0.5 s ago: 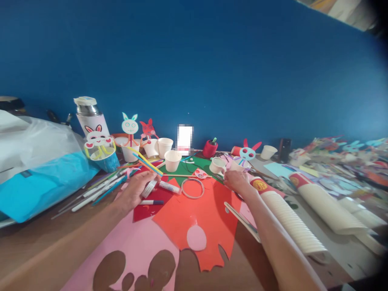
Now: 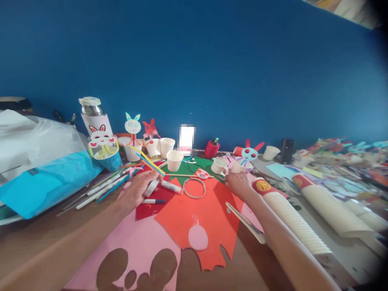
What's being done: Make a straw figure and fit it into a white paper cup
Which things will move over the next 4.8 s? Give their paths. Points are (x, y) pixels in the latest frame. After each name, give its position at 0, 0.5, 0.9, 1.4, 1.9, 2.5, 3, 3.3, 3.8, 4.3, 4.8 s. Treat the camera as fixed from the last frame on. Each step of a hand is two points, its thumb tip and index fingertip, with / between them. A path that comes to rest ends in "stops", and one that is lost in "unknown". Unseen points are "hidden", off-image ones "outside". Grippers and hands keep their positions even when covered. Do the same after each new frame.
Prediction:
black-handled scissors: hidden (213, 178) (189, 204) (196, 206) (195, 199) (193, 202) stops
small roll of clear tape: (151, 188) (151, 187) (151, 187) (151, 187) (151, 186) (155, 189) (158, 193) stops
pair of yellow and blue straws: (152, 165) (151, 164) (151, 165) (151, 164) (151, 164) (155, 166) (158, 169) (159, 170) stops
right hand: (229, 181)/(229, 182) (211, 179)/(209, 177) (191, 204)/(186, 203) (213, 203)/(200, 198) (211, 206)/(195, 199) (200, 213)/(192, 201) (198, 212)/(190, 201) (196, 211)/(189, 202) (194, 211)/(188, 202) (194, 211)/(188, 202) (200, 206)/(191, 200)

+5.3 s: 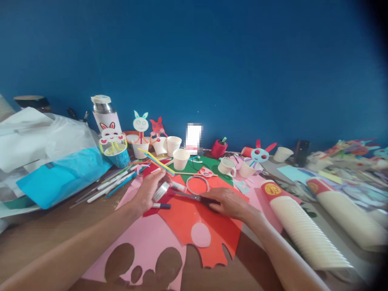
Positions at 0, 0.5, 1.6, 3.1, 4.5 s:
black-handled scissors: (199, 199) (196, 203) (190, 201) stops
left hand: (167, 171)/(170, 177) (167, 172)/(170, 180) (168, 173)/(169, 179) (176, 177)/(175, 180) (174, 176)/(175, 181)
right hand: (211, 204)/(199, 197) (208, 210)/(196, 200) (201, 207)/(193, 198) (177, 179)/(175, 176) (179, 173)/(177, 175)

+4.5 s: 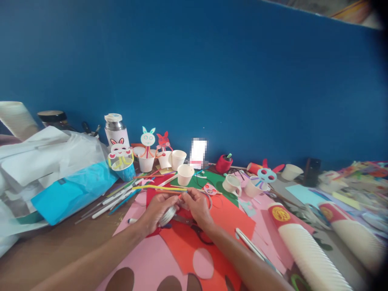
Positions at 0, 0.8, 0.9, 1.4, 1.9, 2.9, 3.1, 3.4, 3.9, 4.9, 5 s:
small roll of clear tape: (167, 215) (151, 200) (152, 198) (159, 200) (168, 208) (200, 192) (199, 194) (206, 191) (213, 192) (217, 197) (217, 197)
pair of yellow and blue straws: (169, 190) (179, 188) (181, 189) (196, 218) (191, 226) (203, 195) (205, 195) (207, 194) (211, 192) (209, 195) (192, 189)
left hand: (179, 196)/(180, 200) (161, 186)/(163, 185) (162, 185)/(162, 183) (168, 188)/(168, 184) (173, 194)/(174, 190) (169, 188)/(171, 190) (172, 193)/(174, 197) (172, 195)/(175, 198) (173, 196)/(175, 197) (177, 200)/(179, 193) (173, 194)/(174, 188)
right hand: (183, 193)/(181, 194) (200, 184)/(198, 187) (202, 183)/(201, 186) (186, 190)/(188, 196) (174, 200)/(179, 207) (202, 193)/(202, 193) (200, 198)/(199, 196) (205, 198)/(204, 196) (208, 191)/(210, 191) (178, 208)/(178, 200) (176, 211)/(175, 206)

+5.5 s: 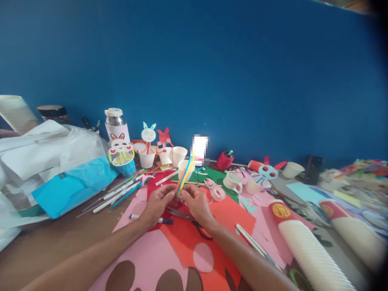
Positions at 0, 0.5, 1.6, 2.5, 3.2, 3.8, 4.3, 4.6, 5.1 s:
pair of yellow and blue straws: (183, 179) (176, 185) (175, 187) (177, 191) (177, 194) (177, 196) (177, 196) (178, 196) (175, 194)
left hand: (177, 193)/(178, 189) (177, 191)/(177, 192) (176, 192)/(176, 195) (180, 197)/(182, 197) (181, 200)/(183, 200) (182, 199)/(182, 200) (182, 201)/(182, 200) (184, 202)/(181, 202) (182, 198)/(183, 195)
right hand: (182, 191)/(180, 192) (181, 193)/(180, 198) (177, 200)/(176, 205) (182, 191)/(179, 188) (183, 194)/(184, 191) (186, 190)/(186, 191) (190, 187)/(188, 190) (189, 188)/(189, 190) (188, 190)/(187, 192)

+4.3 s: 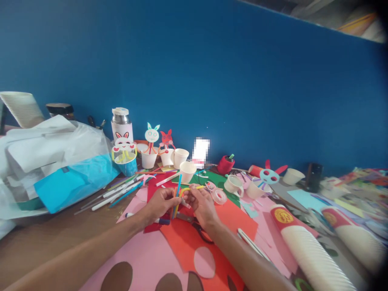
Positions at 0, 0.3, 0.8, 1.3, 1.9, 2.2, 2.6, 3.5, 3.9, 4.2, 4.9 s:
pair of yellow and blue straws: (179, 195) (179, 195) (176, 193) (171, 192) (171, 192) (168, 192) (169, 193) (168, 193) (169, 193) (172, 194) (180, 196)
left hand: (184, 200)/(183, 200) (185, 201)/(183, 201) (184, 197)/(185, 195) (177, 188)/(176, 193) (177, 189)/(175, 195) (177, 190)/(173, 197) (178, 189)/(173, 198) (176, 188)/(174, 194) (176, 188)/(178, 189) (181, 191)/(181, 192) (179, 188)/(179, 191)
right hand: (192, 186)/(190, 189) (192, 187)/(191, 190) (190, 189)/(189, 191) (184, 194)/(181, 192) (187, 192)/(184, 195) (186, 194)/(182, 196) (188, 191)/(186, 196) (187, 192)/(183, 192) (183, 195)/(181, 193) (172, 206)/(172, 205) (179, 203)/(180, 207)

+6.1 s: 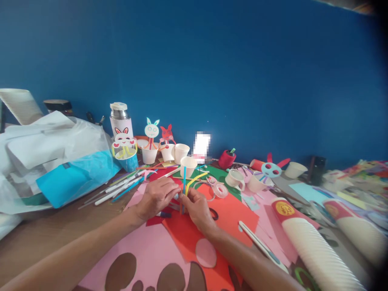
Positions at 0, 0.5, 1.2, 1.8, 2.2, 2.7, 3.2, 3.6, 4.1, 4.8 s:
pair of yellow and blue straws: (186, 189) (186, 189) (186, 189) (184, 194) (182, 194) (183, 196) (182, 198) (181, 197) (180, 195) (184, 193)
left hand: (178, 191)/(182, 192) (177, 189)/(182, 190) (181, 186)/(181, 179) (180, 189)/(179, 199) (179, 188)/(175, 200) (181, 192)/(175, 204) (181, 193)/(175, 205) (181, 192)/(174, 203) (178, 187)/(175, 199) (183, 194)/(179, 200)
right hand: (180, 194)/(182, 200) (180, 194)/(182, 200) (181, 194)/(180, 198) (178, 198)/(184, 207) (177, 201)/(178, 206) (177, 202)/(177, 207) (175, 206)/(173, 206) (175, 208)/(173, 207) (175, 209)/(173, 213) (178, 203)/(177, 208)

